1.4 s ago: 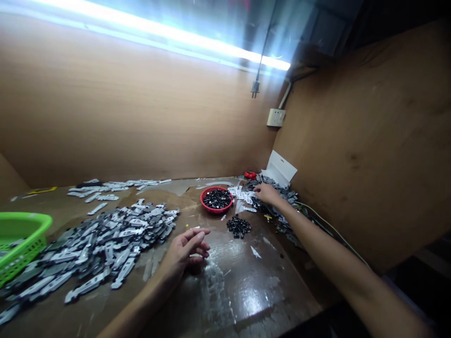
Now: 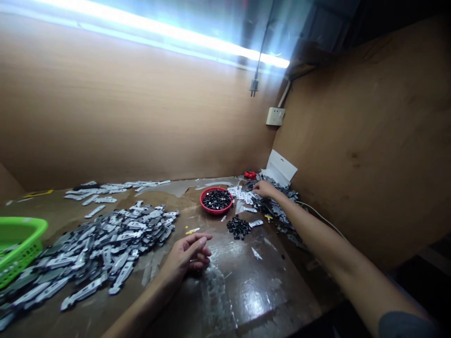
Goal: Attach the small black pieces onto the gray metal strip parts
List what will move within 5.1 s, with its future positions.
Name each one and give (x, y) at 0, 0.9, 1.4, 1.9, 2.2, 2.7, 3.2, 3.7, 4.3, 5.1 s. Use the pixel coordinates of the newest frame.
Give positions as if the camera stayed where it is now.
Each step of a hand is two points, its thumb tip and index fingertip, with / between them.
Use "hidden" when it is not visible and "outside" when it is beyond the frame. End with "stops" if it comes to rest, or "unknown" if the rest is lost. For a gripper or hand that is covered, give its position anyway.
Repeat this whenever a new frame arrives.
gray metal strip: hidden (248, 187) (215, 252) (205, 247) (209, 251) (215, 250) (213, 251) (215, 248) (218, 248) (213, 246)
left hand: (207, 239)/(211, 238) (206, 238)/(210, 238) (221, 258)/(221, 247) (210, 243)/(206, 237) (213, 247)/(208, 246) (217, 253)/(211, 250) (217, 254)/(212, 249) (217, 253)/(212, 248) (212, 246)/(210, 257) (209, 247)/(206, 255)
right hand: (255, 191)/(254, 190) (252, 186)/(252, 185) (222, 256)/(214, 248) (250, 221)/(246, 221) (247, 224)/(243, 223) (237, 236)/(240, 233) (227, 253)/(227, 249) (228, 237)/(231, 245) (231, 238)/(234, 244) (251, 227)/(250, 226)

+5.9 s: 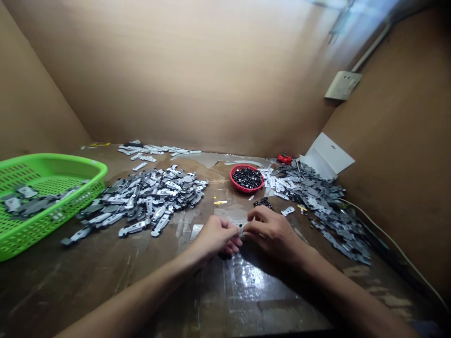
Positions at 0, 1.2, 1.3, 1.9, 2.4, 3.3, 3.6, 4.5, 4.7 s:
gray metal strip: (239, 230) (248, 228) (247, 226) (247, 226) (243, 224) (240, 226) (240, 225) (242, 222) (242, 220)
small white slotted plate: (288, 210) (289, 210) (286, 212) (288, 199) (259, 204) (243, 222) (241, 221) (244, 219) (244, 217)
left hand: (243, 229)/(240, 238) (242, 227)/(237, 235) (242, 226)/(237, 235) (242, 227)/(237, 235) (238, 224)/(234, 231) (238, 224)/(235, 231) (237, 222)/(234, 230) (240, 220)/(235, 227) (241, 218)/(235, 224)
right hand: (249, 233)/(247, 234) (296, 210)/(287, 207) (293, 212)/(284, 210) (289, 196)/(284, 191) (270, 203)/(267, 199) (252, 217)/(252, 216) (251, 216)/(250, 214) (254, 213)/(256, 221) (253, 211)/(256, 220)

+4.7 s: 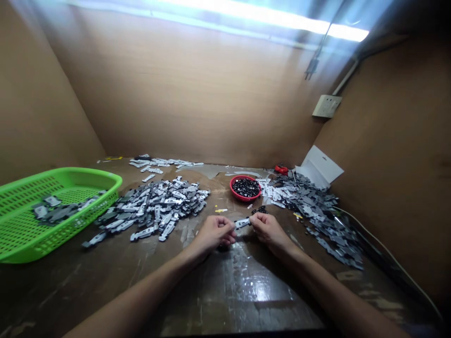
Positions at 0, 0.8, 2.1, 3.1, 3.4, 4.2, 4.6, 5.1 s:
gray metal strip: hidden hidden hidden (286, 202) (277, 203) (240, 221) (241, 225) (242, 227)
left hand: (239, 223)/(234, 229) (245, 224)/(242, 224) (238, 222)/(242, 224) (241, 227)/(245, 229) (240, 226)/(243, 226) (235, 222)/(232, 228) (237, 226)/(232, 233) (237, 227)/(233, 234)
right hand: (250, 217)/(253, 225) (248, 221)/(246, 223) (321, 184)/(317, 183) (292, 205)/(293, 207) (281, 208)/(276, 199) (263, 223)/(257, 218) (266, 213)/(259, 210) (261, 218)/(259, 217)

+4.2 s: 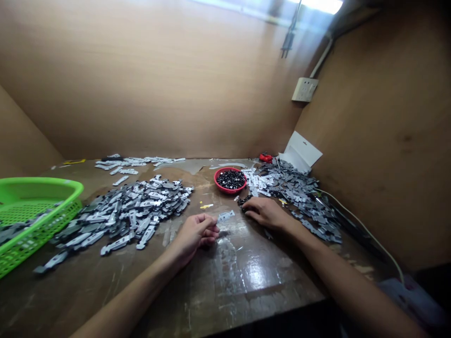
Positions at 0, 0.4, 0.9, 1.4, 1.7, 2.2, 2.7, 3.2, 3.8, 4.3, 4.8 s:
gray metal strip: (225, 217) (226, 221) (227, 222) (228, 224) (227, 224) (227, 226) (225, 225) (226, 226) (228, 227) (221, 233) (227, 227)
left hand: (219, 218)/(217, 225) (222, 222)/(218, 229) (222, 223)/(219, 230) (223, 224)/(217, 233) (222, 224)/(217, 233) (223, 226)/(220, 235) (223, 225)/(219, 234) (223, 225)/(219, 235) stops
right hand: (250, 214)/(244, 210) (252, 204)/(245, 202) (247, 210)/(245, 209) (249, 207)/(248, 207) (249, 206)/(248, 208) (243, 210)/(244, 212) (237, 222)/(236, 225) (251, 204)/(250, 205) (242, 210)/(240, 210) (228, 231)/(226, 230) (247, 204)/(241, 201)

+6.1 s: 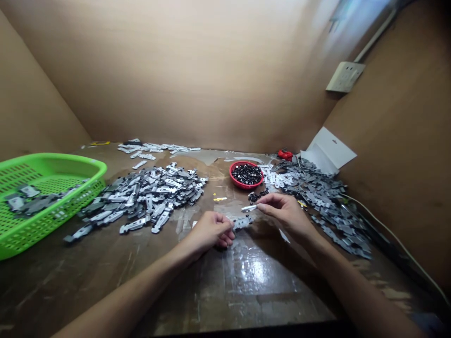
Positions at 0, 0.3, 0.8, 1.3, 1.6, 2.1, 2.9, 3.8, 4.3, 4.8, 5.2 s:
small white slotted plate: (249, 207) (247, 217) (243, 223) (241, 220) (243, 218) (242, 218) (242, 223) (242, 217) (245, 221) hidden hidden
left hand: (238, 224)/(234, 231) (239, 224)/(234, 232) (239, 224)/(235, 232) (237, 221)/(233, 229) (239, 218)/(235, 225) (240, 217)/(236, 220) (242, 223)/(241, 229) (240, 216)/(239, 219) (247, 224)/(244, 228) (186, 175)/(196, 174) (230, 205)/(233, 203)
right hand: (262, 206)/(259, 203) (256, 215)/(255, 214) (253, 218)/(251, 218) (252, 215)/(248, 211) (254, 214)/(254, 221) (248, 217)/(250, 223) (247, 221)/(247, 230) (247, 219)/(245, 222) (247, 219)/(251, 225) (279, 189)/(280, 195) (276, 190)/(276, 194)

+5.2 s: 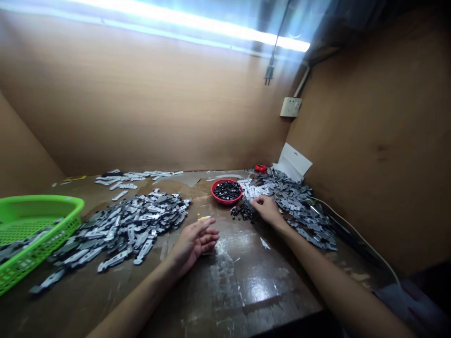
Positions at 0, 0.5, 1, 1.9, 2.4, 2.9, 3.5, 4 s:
gray metal strip: (247, 202) (224, 235) (218, 232) (224, 243) (223, 246) (223, 243) (223, 239) (226, 246)
left hand: (209, 222)/(213, 220) (220, 235)/(218, 236) (217, 239)/(214, 235) (221, 247)/(219, 245) (222, 252)/(221, 249) (220, 247)/(219, 244) (219, 244)/(219, 242) (222, 251)/(223, 249)
right hand: (252, 202)/(253, 206) (235, 232)/(234, 231) (253, 222)/(252, 222) (237, 230)/(234, 230) (232, 235)/(231, 234) (232, 239)/(232, 236) (233, 231)/(233, 231) (232, 234)/(233, 241)

